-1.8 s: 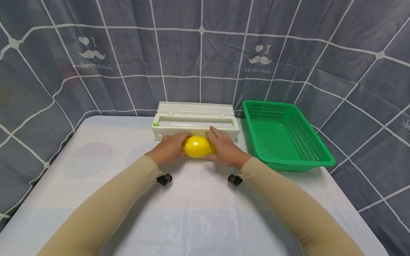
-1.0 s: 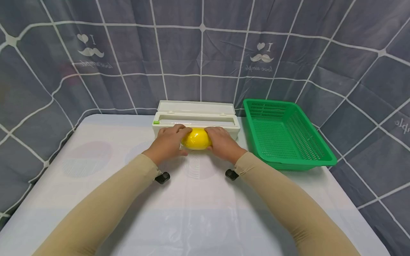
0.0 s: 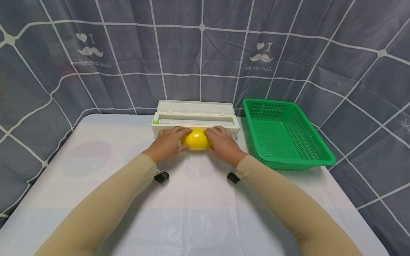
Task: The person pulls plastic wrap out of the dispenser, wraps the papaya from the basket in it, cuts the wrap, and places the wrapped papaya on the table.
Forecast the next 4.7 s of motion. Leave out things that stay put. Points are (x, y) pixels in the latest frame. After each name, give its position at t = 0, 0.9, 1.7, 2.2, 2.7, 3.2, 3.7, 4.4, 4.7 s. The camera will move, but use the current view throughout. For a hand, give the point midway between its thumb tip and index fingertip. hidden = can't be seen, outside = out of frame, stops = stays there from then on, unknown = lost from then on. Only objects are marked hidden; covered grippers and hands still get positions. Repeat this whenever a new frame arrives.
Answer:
clear plastic wrap sheet: (196, 135) (197, 137) (197, 137) (197, 138) (197, 138) (196, 139) (194, 140) (170, 144) (170, 144)
left hand: (188, 140) (189, 142) (189, 141) (188, 139) (188, 139) (187, 137) (175, 127) (156, 118) (155, 118)

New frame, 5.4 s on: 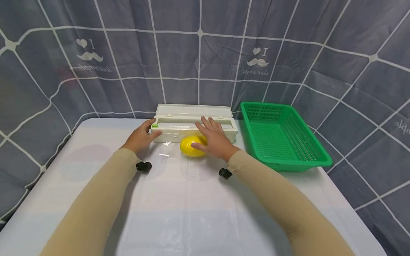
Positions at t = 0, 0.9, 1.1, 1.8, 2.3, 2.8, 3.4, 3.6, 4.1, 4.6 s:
small green slide cutter: (155, 126) (155, 126) (155, 126) (155, 127) (156, 127) (160, 126) (169, 126) (175, 126) (186, 127) (193, 127)
right hand: (191, 133) (161, 122) (156, 123) (154, 126) (154, 127) (157, 126) (167, 126) (172, 126) (182, 126) (190, 127)

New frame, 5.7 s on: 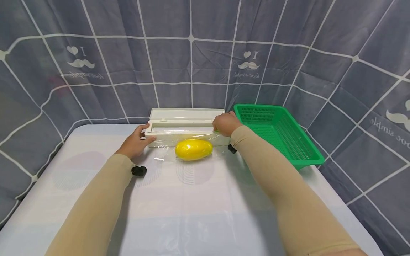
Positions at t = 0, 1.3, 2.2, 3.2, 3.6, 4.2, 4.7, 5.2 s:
small green slide cutter: (217, 129) (225, 128) hidden hidden hidden hidden hidden hidden
left hand: (150, 129) (150, 129) (150, 129) (152, 134) (152, 135) (152, 136) stops
right hand: (215, 131) (224, 127) (218, 134) (220, 134) (221, 132) (224, 132) (224, 134) (225, 135)

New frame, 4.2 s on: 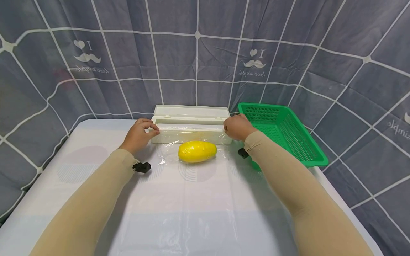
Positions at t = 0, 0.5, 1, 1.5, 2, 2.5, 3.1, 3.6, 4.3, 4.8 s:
yellow papaya: (197, 151) (197, 152) (197, 151) (198, 153) (198, 156) (201, 165) (201, 160) stops
clear plastic wrap sheet: (193, 144) (194, 144) (193, 146) (194, 148) (195, 154) (197, 165) (201, 160) stops
left hand: (155, 132) (155, 133) (155, 135) (154, 137) (158, 149) (163, 160) (189, 164) (186, 158) stops
right hand: (227, 130) (227, 132) (228, 133) (229, 139) (231, 144) (231, 156) (220, 155) (222, 153) (226, 149) (214, 154)

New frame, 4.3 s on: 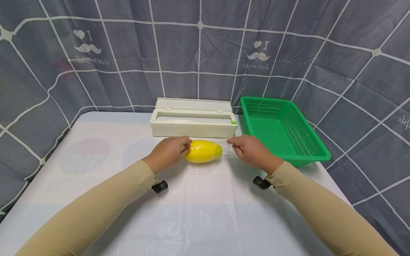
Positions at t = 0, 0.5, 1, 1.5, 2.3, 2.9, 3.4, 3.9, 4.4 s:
left hand: (185, 151) (185, 150) (185, 152) (187, 154) (190, 151) (192, 152) (194, 145) (195, 146) (191, 144)
right hand: (228, 143) (215, 147) (215, 155) (214, 156) (215, 160) (214, 162) (217, 152) (208, 143) (207, 144)

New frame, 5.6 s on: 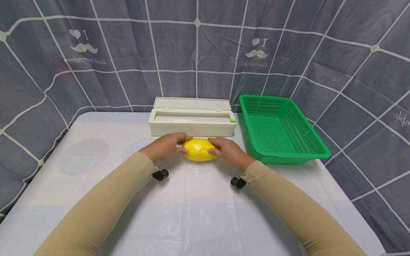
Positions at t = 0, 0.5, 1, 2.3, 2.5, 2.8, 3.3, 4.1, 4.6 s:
right hand: (205, 145) (209, 144) (214, 144) (206, 149) (202, 151) (204, 149) (208, 144) stops

